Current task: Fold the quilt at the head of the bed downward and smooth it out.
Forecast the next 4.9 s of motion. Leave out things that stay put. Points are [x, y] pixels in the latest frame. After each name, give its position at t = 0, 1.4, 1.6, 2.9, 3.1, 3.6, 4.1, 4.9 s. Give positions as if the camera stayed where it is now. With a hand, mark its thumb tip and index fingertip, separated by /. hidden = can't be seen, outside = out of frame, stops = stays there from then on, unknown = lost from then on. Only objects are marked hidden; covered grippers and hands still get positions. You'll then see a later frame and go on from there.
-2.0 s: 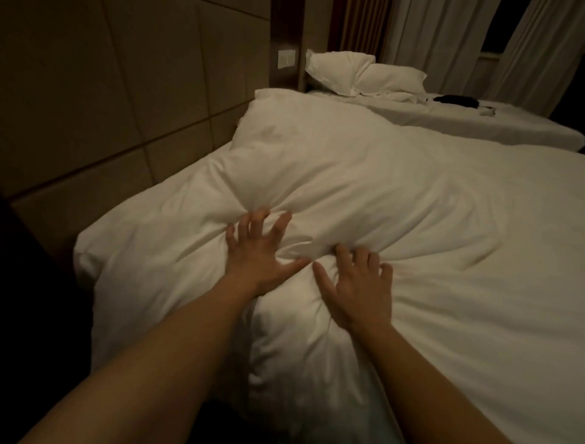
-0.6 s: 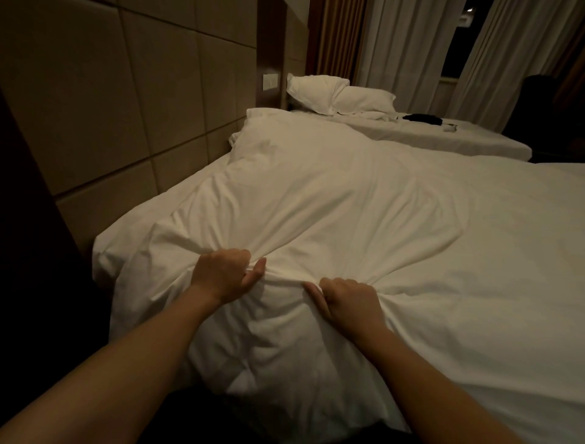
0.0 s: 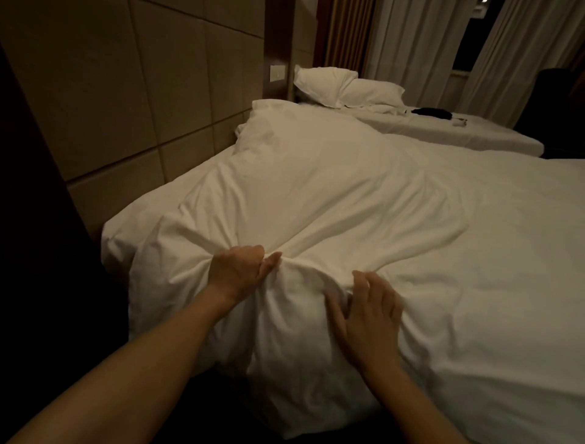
white quilt: [384, 252] outside [439, 18] [400, 80] [401, 78] [381, 108] [376, 73] [336, 159]
left hand: [276, 246]/[252, 265] outside/[341, 5] outside/[352, 11] [349, 68]/[337, 81] [345, 66]/[329, 75] [322, 111]/[300, 128] [342, 29]/[324, 43] [323, 136]/[310, 143]
right hand: [333, 296]/[355, 285] outside/[477, 7] outside/[457, 27] [361, 75]/[363, 92] [360, 80]/[368, 96] [350, 117]/[362, 130] [390, 23]/[391, 43] [356, 141]/[358, 148]

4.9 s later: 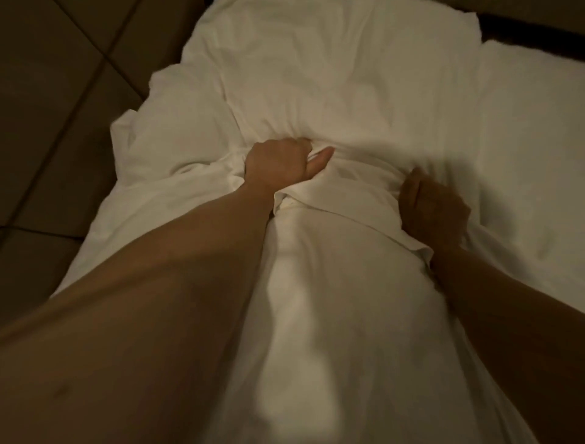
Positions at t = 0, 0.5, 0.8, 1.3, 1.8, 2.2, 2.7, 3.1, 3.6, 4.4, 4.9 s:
white quilt: [356, 201] [386, 230] [385, 349] outside outside [327, 384] [236, 288] [231, 273] [237, 406] outside outside
left hand: [328, 153]/[297, 156] [270, 107]/[257, 99] [122, 299]/[100, 281] outside/[11, 426] outside [51, 297]/[61, 277] outside/[15, 326] [31, 316]/[41, 326] outside/[25, 409] outside outside
right hand: [419, 176]/[419, 192] [362, 213]/[386, 178] [193, 389]/[240, 302] outside/[89, 428] outside/[97, 410] [92, 322]/[127, 223] [81, 229]/[113, 178] [96, 259]/[102, 208] [56, 436]/[91, 350] outside outside

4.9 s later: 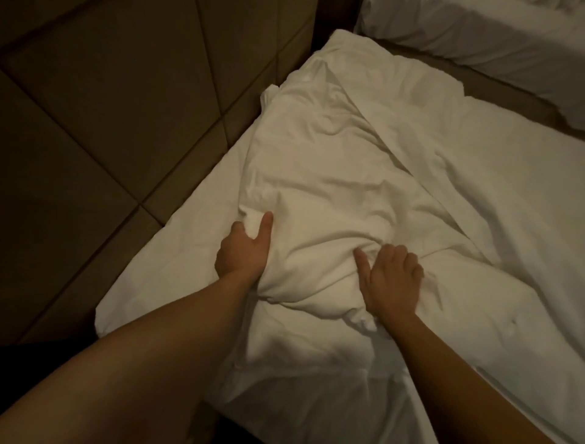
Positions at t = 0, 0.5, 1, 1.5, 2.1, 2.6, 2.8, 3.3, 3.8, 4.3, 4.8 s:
white quilt: [416, 211] [424, 248] [412, 244] [478, 244] [519, 251] [497, 221] [466, 236] [500, 253] [566, 289] outside outside
left hand: [268, 212]/[252, 231] [198, 217]/[183, 242] [318, 224]/[316, 195] [474, 244]/[484, 208] [498, 231]/[467, 224] [484, 199]/[452, 196] [459, 212]/[432, 206] [486, 220]/[460, 211] outside outside outside
right hand: [359, 251]/[383, 271] [316, 287]/[334, 324] [327, 262]/[348, 240] [481, 272]/[510, 277] [539, 279]/[532, 304] [541, 216]/[539, 233] [506, 228]/[507, 243] [531, 266]/[542, 258] outside outside outside

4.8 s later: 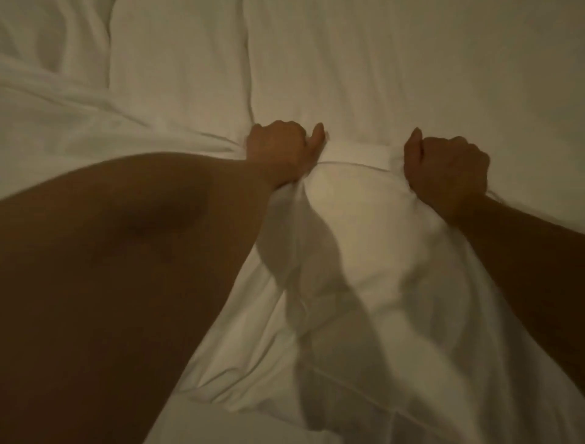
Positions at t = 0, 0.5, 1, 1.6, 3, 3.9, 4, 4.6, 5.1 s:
white quilt: [311, 156] [308, 182] [363, 203] [565, 274] [584, 128] outside outside outside outside
left hand: [319, 132]/[295, 161] [310, 152]/[293, 171] [464, 264]/[449, 212] outside/[570, 289] outside outside outside outside outside
right hand: [415, 137]/[426, 173] [400, 165]/[411, 186] [566, 319]/outside outside outside outside outside outside outside

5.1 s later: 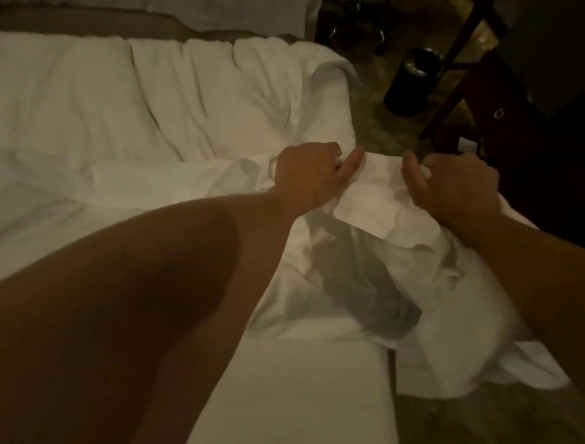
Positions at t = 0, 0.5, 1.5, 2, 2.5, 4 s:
white quilt: [229, 165] [215, 175] [172, 197] [200, 238] [159, 231] [124, 198]
left hand: [358, 152]/[328, 172] [312, 172]/[294, 181] [228, 290]/[209, 280] [232, 275]/[218, 290] [205, 341]/[190, 351] [275, 180]/[250, 164]
right hand: [405, 151]/[426, 183] [337, 184]/[344, 194] [290, 301]/[312, 292] [290, 288]/[315, 286] [303, 335]/[318, 349] [333, 192]/[348, 195]

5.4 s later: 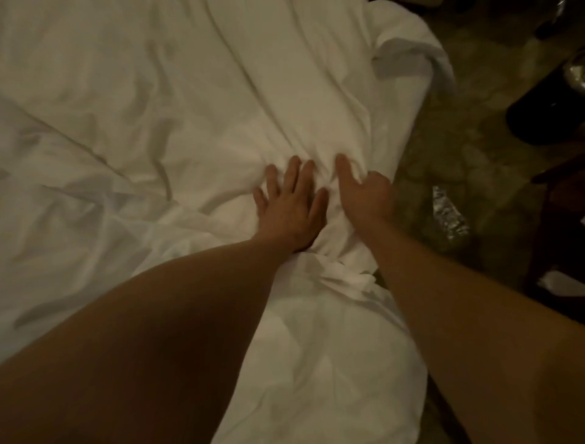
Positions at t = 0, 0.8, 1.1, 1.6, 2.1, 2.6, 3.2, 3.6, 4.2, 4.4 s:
white quilt: [183, 174] [172, 122] [228, 102] [227, 118] [215, 102] [212, 89] [227, 105] [192, 118] [75, 197] [54, 212]
left hand: [319, 189]/[303, 161] [329, 109]/[322, 87] [384, 114]/[377, 84] [376, 117]/[364, 90] [387, 80]/[383, 52] [397, 67]/[389, 37] [388, 97]/[383, 71] [363, 128]/[364, 102] [228, 234]/[207, 258] [216, 251]/[183, 274]
right hand: [340, 152]/[359, 176] [344, 106]/[360, 128] [457, 79]/[483, 106] [412, 89]/[458, 102] [402, 55]/[438, 72] [455, 25]/[468, 40] [396, 97]/[438, 80] [357, 137]/[376, 129] [252, 270]/[273, 280] [238, 280]/[270, 294]

